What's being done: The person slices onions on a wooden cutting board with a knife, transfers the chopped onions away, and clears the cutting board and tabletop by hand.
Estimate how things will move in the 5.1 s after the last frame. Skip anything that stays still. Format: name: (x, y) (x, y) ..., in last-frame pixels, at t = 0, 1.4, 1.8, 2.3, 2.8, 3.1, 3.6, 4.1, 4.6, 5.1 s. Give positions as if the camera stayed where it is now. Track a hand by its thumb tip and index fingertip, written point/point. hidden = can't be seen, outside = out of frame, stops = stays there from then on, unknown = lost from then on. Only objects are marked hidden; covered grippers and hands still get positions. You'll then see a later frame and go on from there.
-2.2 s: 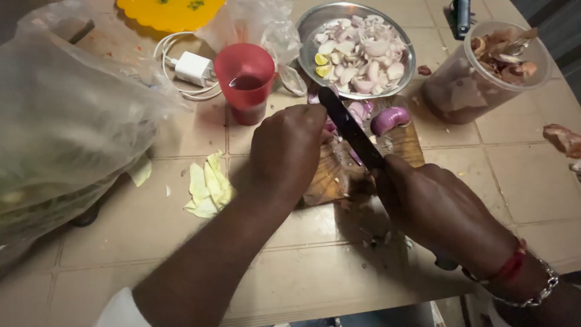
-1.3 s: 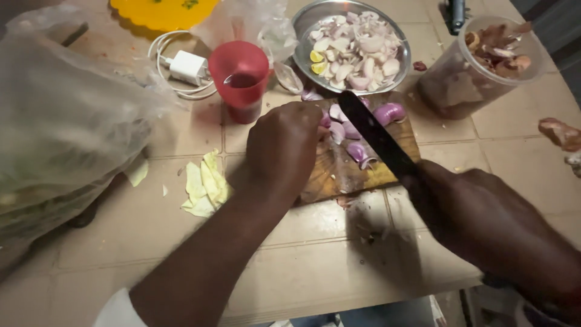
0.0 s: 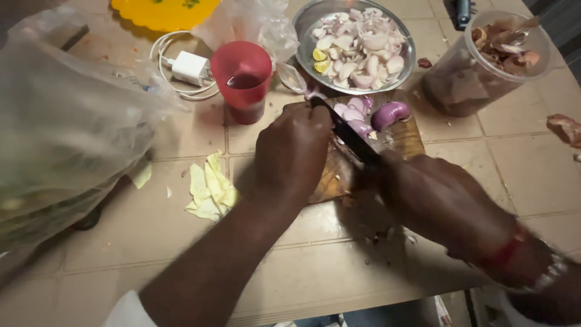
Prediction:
black-handled kitchen knife: (356, 144) (365, 142) (358, 137) (376, 166) (358, 140) (343, 133) (385, 157) (367, 157) (359, 149) (351, 141)
peeled red onion piece: (330, 129) (327, 121) (327, 122) (329, 121) (327, 122) (326, 122) (326, 121) (322, 119) (321, 120) (320, 124)
left hand: (311, 125)/(316, 127) (332, 128)/(321, 108) (331, 129)/(319, 118) (330, 129)/(323, 118) (331, 128)/(320, 123) (329, 128)/(320, 123) (323, 123)/(317, 114) (320, 120)/(322, 108) (323, 123)/(319, 111) (325, 131)/(316, 120)
right hand: (379, 178)/(363, 182) (373, 165)/(356, 180) (374, 167)/(364, 180) (404, 207)/(410, 208) (373, 174)/(363, 183) (355, 176)/(364, 169) (415, 200)/(416, 198) (389, 204)/(400, 205) (379, 190)/(380, 194) (374, 189)/(376, 175)

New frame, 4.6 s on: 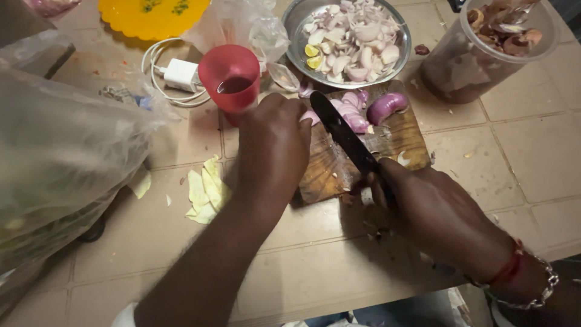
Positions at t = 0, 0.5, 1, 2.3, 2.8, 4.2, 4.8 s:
black-handled kitchen knife: (351, 144) (342, 137) (351, 143) (407, 72) (452, 63) (399, 86) (352, 139)
peeled red onion half: (387, 106) (387, 106) (387, 106) (387, 106) (398, 90) (306, 125) (309, 123)
left hand: (310, 121)/(305, 109) (314, 129)/(303, 118) (310, 129)/(297, 121) (357, 129)/(341, 98) (408, 92)/(388, 94) (313, 126)/(296, 118) (313, 128)/(302, 117)
right hand: (373, 186)/(376, 190) (368, 186)/(370, 171) (383, 182)/(385, 176) (436, 106)/(434, 131) (469, 88)/(453, 117) (416, 122)/(408, 136) (376, 172)/(370, 186)

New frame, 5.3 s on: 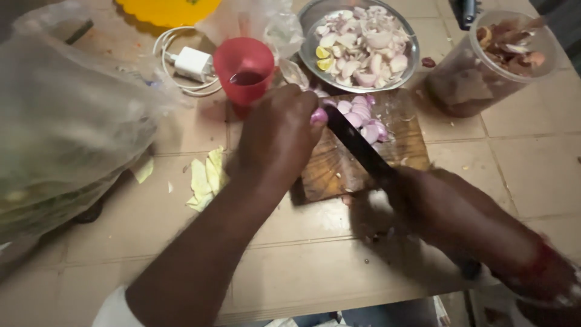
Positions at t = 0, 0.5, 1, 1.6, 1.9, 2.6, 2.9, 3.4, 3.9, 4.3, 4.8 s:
black-handled kitchen knife: (365, 153) (360, 140) (370, 158) (357, 135) (344, 131) (380, 138) (364, 136) (357, 140) (354, 135) (371, 165) (358, 140)
left hand: (324, 119)/(312, 112) (323, 122)/(312, 112) (323, 123)/(315, 114) (325, 126)/(315, 116) (325, 124)/(313, 118) (325, 125)/(316, 114) (324, 129)/(321, 110) stops
right hand: (389, 193)/(382, 199) (377, 173)/(367, 183) (389, 191)/(389, 196) (374, 174)/(368, 179) (353, 179)/(362, 174) (403, 181)/(407, 189) (379, 178)/(379, 178) (368, 177)/(367, 181) (363, 174)/(361, 177) (399, 200)/(398, 201) (370, 172)/(368, 177)

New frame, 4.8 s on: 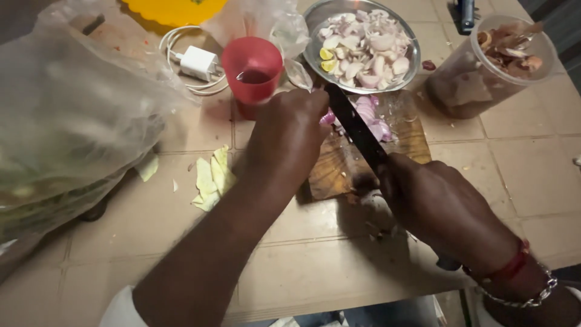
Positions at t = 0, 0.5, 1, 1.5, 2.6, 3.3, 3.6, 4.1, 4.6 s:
black-handled kitchen knife: (363, 138) (345, 135) (372, 138) (342, 135) (372, 159) (340, 137) (395, 142) (357, 138) (345, 131)
left hand: (328, 127)/(321, 113) (326, 126)/(320, 113) (327, 127)/(320, 115) (323, 127)/(316, 113) (325, 122)/(317, 119) (320, 125)/(313, 119) (323, 120)/(318, 116) (322, 116)/(318, 118) (314, 117)/(314, 121)
right hand: (375, 169)/(372, 174) (352, 177)/(358, 179) (391, 183)/(398, 184) (351, 185)/(355, 173) (398, 199)/(402, 198) (350, 183)/(355, 167) (415, 189)/(417, 187) (367, 186)/(382, 179) (357, 176)/(375, 172)

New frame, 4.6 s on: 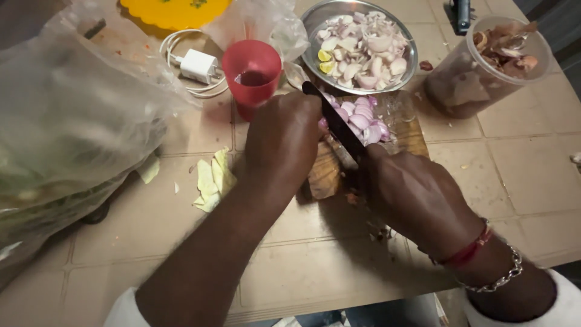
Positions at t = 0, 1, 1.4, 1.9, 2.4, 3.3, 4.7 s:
black-handled kitchen knife: (342, 132) (375, 159) (373, 142) (360, 141) (374, 160) (355, 152) (353, 155)
left hand: (312, 118)/(312, 122) (329, 128)/(318, 111) (330, 128)/(312, 104) (329, 125)/(321, 114) (326, 124)/(317, 117) (327, 125)/(320, 114) (324, 123)/(316, 117)
right hand: (354, 175)/(373, 171) (395, 204)/(404, 203) (388, 181)/(396, 185) (369, 173)/(365, 180) (403, 201)/(404, 199) (372, 199)/(366, 186) (378, 201)/(374, 193)

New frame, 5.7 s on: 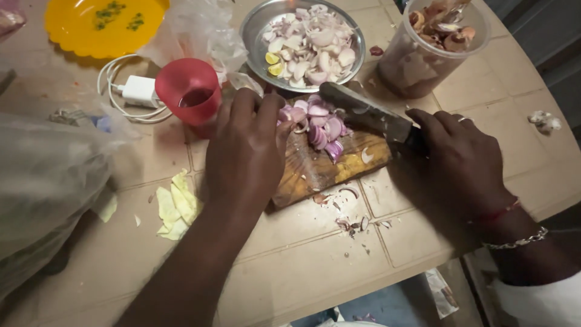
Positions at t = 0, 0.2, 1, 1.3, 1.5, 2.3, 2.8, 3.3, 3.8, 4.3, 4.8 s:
black-handled kitchen knife: (383, 122) (401, 108) (413, 130) (411, 128) (411, 128) (411, 128) (411, 128) hidden hidden hidden hidden
wooden cutting board: (320, 147) (320, 147) (325, 145) (321, 162) (327, 164) stops
handful of red onion slices: (317, 123) (317, 123) (317, 123) (317, 123) (317, 123) (298, 155) (313, 32) (278, 15) (271, 18) (267, 4) (267, 4)
left hand: (288, 132)/(277, 100) (276, 127)/(276, 97) (307, 154)/(274, 88) (305, 152)/(272, 84) (289, 103)/(265, 63) (281, 112)/(283, 77) (290, 109)/(277, 72) (292, 111)/(278, 79) (285, 107)/(270, 76) (267, 104)/(243, 79) (256, 101)/(248, 106)
right hand: (396, 150)/(409, 113) (399, 145)/(417, 138) (424, 159)/(442, 117) (347, 190)/(332, 107) (323, 188)/(291, 110) (299, 175)/(303, 157) (314, 34)/(328, 53) (279, 2)/outside (302, 9)/outside (279, 80)/(268, 72) (275, 89)/(256, 62)

